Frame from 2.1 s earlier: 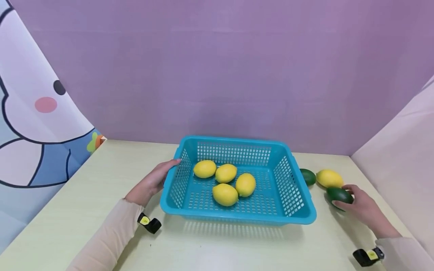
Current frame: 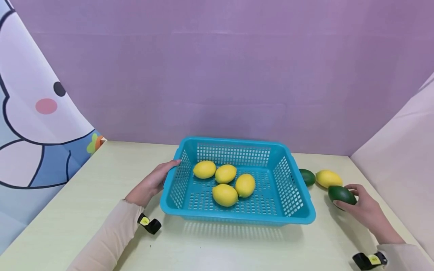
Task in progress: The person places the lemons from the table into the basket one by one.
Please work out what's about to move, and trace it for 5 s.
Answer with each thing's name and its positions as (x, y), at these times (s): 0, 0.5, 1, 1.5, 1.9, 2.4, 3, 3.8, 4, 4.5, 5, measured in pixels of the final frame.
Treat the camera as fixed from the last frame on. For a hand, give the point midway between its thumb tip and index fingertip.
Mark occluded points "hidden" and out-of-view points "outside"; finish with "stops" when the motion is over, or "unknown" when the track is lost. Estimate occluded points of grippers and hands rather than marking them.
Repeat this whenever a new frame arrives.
dark green lemon: (342, 196) (339, 192) (335, 190) (328, 186) (327, 183) (322, 175) (314, 164) (297, 164) (292, 164) (282, 170) (274, 179)
right hand: (341, 194) (337, 191) (332, 190) (325, 186) (324, 183) (321, 174) (313, 163) (295, 163) (290, 164) (279, 170) (271, 178)

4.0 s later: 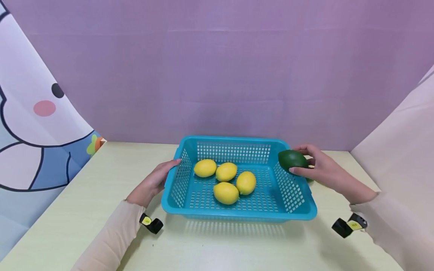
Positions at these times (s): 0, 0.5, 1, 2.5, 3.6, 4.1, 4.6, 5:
dark green lemon: (293, 161) (283, 167) (275, 177) (263, 190) (263, 200) (263, 201) (266, 202) (266, 203)
right hand: (291, 161) (280, 168) (272, 176) (259, 191) (259, 202) (260, 202) (262, 200) (264, 197)

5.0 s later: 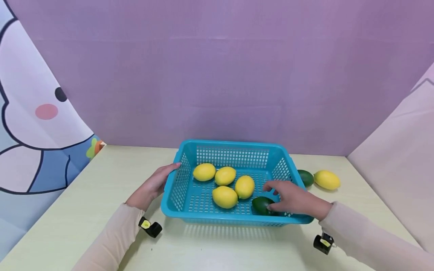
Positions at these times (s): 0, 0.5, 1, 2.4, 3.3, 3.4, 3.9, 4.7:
right hand: (262, 200) (269, 191) (275, 182) (305, 160) (315, 157) (316, 157) (318, 159) (320, 164)

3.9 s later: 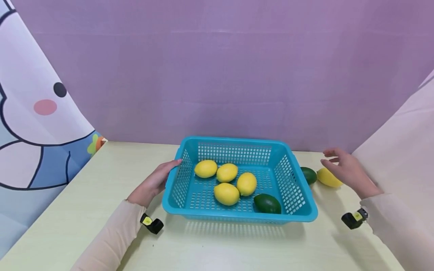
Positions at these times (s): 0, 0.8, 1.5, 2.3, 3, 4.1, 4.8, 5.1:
yellow lemon: (329, 178) (329, 178) (329, 178) (327, 177) (328, 177) (327, 176) (333, 172) (332, 168)
right hand: (322, 157) (323, 161) (324, 169) (323, 172) (325, 174) (326, 176) (329, 172) (328, 167)

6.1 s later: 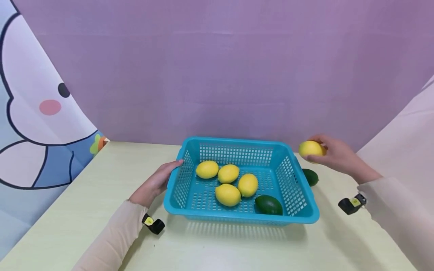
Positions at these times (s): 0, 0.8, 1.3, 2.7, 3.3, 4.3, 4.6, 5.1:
yellow lemon: (312, 151) (290, 142) (278, 142) (262, 163) (261, 169) (262, 175) stops
right hand: (306, 150) (285, 141) (272, 141) (256, 160) (255, 166) (255, 171) stops

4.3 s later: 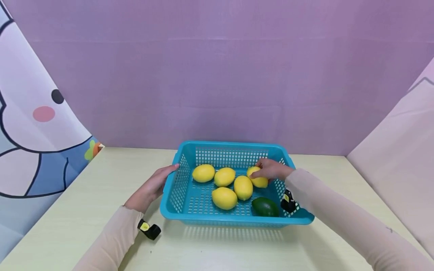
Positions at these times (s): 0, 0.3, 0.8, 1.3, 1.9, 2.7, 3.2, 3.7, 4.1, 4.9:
right hand: (252, 173) (251, 174) (250, 174) (250, 171) (251, 167) (259, 156) (272, 147) (289, 146) (298, 150) (297, 164)

